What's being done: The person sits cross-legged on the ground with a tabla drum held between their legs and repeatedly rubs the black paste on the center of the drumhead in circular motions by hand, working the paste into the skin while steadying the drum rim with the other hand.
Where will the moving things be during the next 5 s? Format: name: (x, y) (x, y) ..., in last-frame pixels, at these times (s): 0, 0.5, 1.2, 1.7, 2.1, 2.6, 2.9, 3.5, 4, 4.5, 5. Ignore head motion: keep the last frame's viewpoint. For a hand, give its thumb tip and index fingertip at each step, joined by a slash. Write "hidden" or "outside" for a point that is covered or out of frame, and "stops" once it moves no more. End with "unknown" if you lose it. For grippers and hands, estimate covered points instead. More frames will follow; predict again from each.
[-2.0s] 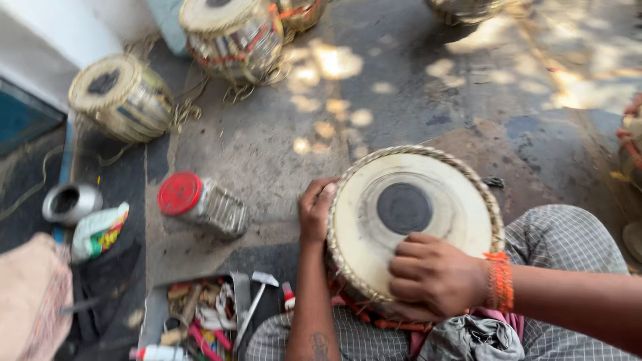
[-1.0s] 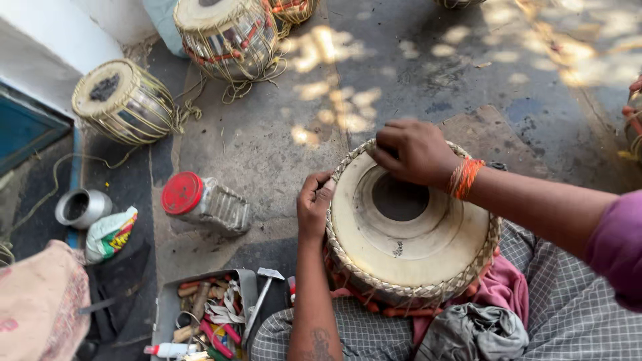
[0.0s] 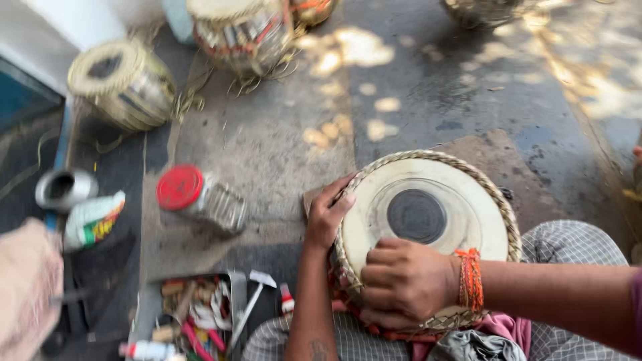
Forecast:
tabla drum with braided rim and black center: (424, 241) (425, 238) (426, 241) (430, 240) (433, 239) (424, 239) (414, 241) (394, 237) (389, 244) (387, 241) (389, 237)
left hand: (350, 198)/(352, 177) (340, 187)/(351, 177) (339, 190)/(350, 180) (340, 189)/(351, 179) (342, 189)/(351, 181) (338, 188)/(346, 179) (329, 191)/(330, 180) (380, 192)/(371, 192) (367, 170)/(363, 174) (387, 188)/(383, 195) (362, 154)/(359, 156)
right hand: (378, 234)/(372, 220) (371, 249)/(371, 238) (364, 258)/(359, 244) (365, 256)/(369, 250) (366, 248)/(373, 239) (376, 234)/(380, 228) (372, 268)/(366, 254) (415, 192)/(425, 153) (432, 195)/(427, 164) (435, 196)/(427, 166) (440, 188)/(428, 161)

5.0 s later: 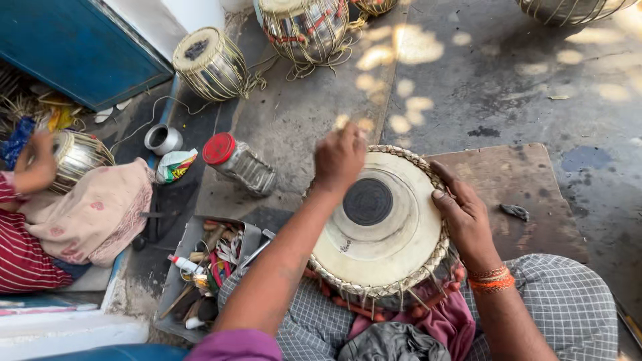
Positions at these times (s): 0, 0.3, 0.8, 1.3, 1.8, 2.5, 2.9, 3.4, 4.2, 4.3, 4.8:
tabla drum with braided rim and black center: (379, 229) (382, 230) (376, 230) (381, 230) (384, 228) (392, 230) (388, 230) (383, 227) (387, 234) (389, 236) (397, 232)
left hand: (371, 147)/(369, 149) (407, 161)/(403, 160) (400, 165)/(394, 168) (413, 186)/(404, 193) (383, 145)/(377, 158) (406, 139)/(401, 141) (390, 153)/(387, 149) (373, 173)/(369, 166) (389, 194)/(384, 198) (374, 177)/(369, 181) (411, 206)/(403, 209)
right hand: (437, 193)/(436, 165) (428, 177)/(415, 154) (424, 175)/(413, 154) (419, 174)/(406, 152) (432, 171)/(419, 148) (439, 171)/(427, 147) (436, 171)/(425, 147) (432, 173)/(421, 151) (349, 161)/(353, 159) (353, 162)/(358, 159) (370, 151)/(374, 151)

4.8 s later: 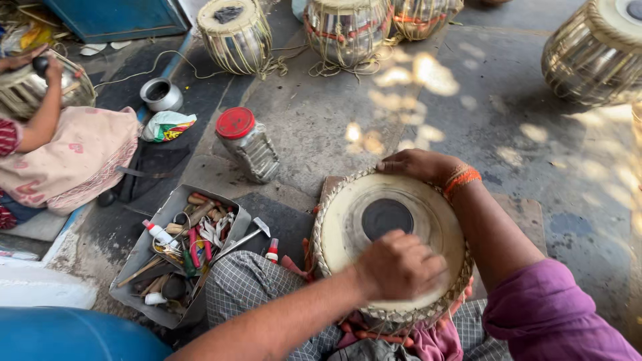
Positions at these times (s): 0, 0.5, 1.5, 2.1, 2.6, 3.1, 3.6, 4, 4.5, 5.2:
left hand: (418, 231)/(409, 232) (396, 191)/(388, 195) (398, 189)/(388, 193) (416, 185)/(407, 181) (446, 202)/(436, 195) (458, 219)/(448, 210) (469, 215)/(459, 206) (477, 240)/(468, 228) (468, 197)/(456, 189) (425, 200)/(414, 193)
right hand: (382, 168)/(382, 169) (393, 168)/(385, 164) (397, 169)/(389, 167) (396, 171)/(386, 163) (410, 173)/(396, 164) (412, 176)/(395, 168) (405, 172)/(398, 169) (406, 170)/(398, 169) (410, 169)/(405, 172) (412, 164)/(404, 170)

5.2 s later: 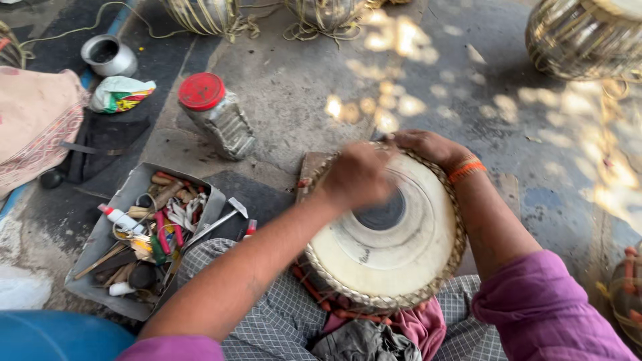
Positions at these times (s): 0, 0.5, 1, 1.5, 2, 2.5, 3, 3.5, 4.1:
tabla drum with braided rim and black center: (380, 231) (380, 230) (381, 229) (389, 232) (392, 237) (384, 236) (388, 229) (388, 232) (382, 236)
left hand: (410, 177)/(399, 170) (423, 224)/(414, 213) (410, 171)/(397, 162) (368, 160)/(365, 142) (364, 164)/(365, 147) (356, 163)/(357, 144) (351, 161)/(353, 141) (350, 164)/(351, 148) (348, 168)/(351, 151)
right hand: (394, 139)/(386, 145) (393, 142)/(385, 145) (401, 168)/(403, 143) (392, 192)/(409, 191) (364, 210)/(376, 204) (369, 169)/(386, 169) (358, 200)/(372, 195) (362, 190)/(371, 175) (351, 228)/(363, 217)

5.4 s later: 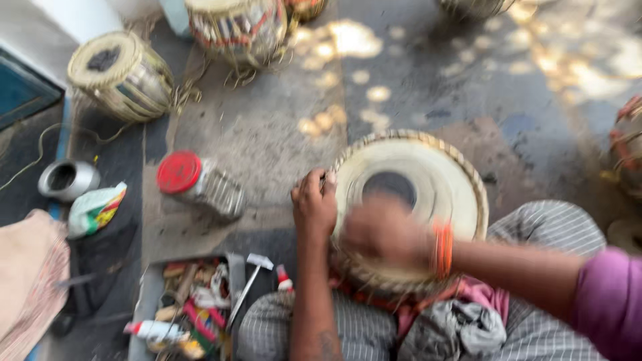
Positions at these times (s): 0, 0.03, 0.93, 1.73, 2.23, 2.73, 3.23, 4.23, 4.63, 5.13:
tabla drum with braided rim and black center: (405, 219) (406, 219) (409, 219) (407, 219) (402, 216) (392, 224) (389, 226) (405, 222) (402, 219) (400, 226)
small dark polishing stone: hidden hidden (392, 151) (400, 156) (400, 155) (400, 154) (400, 153) hidden hidden (405, 161)
left hand: (331, 179)/(323, 174) (328, 181)/(320, 178) (350, 175)/(337, 158) (355, 174)/(341, 150) (335, 176)/(324, 170) (341, 184)/(319, 158) (338, 187)/(309, 182) (356, 185)/(332, 155) (353, 182)/(332, 158) (351, 184)/(332, 159)
right hand: (347, 236)/(352, 225) (350, 211)/(358, 203) (373, 187)/(387, 185) (381, 197)/(392, 191) (377, 226)/(386, 217) (381, 221)/(390, 212) (385, 177)/(397, 175) (390, 243)/(398, 234) (387, 228)/(391, 218) (394, 198)/(397, 190)

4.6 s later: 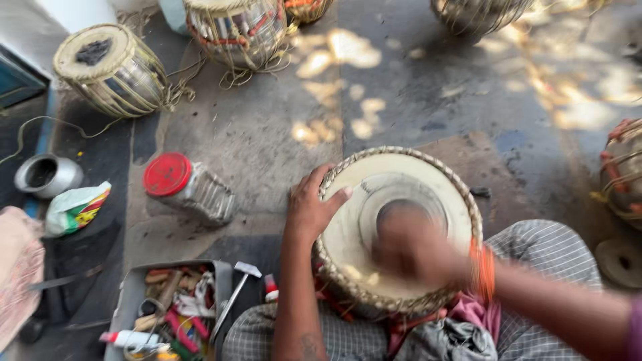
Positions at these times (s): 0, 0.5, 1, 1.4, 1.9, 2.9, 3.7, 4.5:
right hand: (380, 241)/(384, 231) (387, 210)/(391, 202) (406, 233)/(407, 228) (387, 253)/(402, 243) (386, 267)/(395, 253) (387, 211)/(396, 207) (388, 236)/(389, 221) (385, 253)/(395, 243)

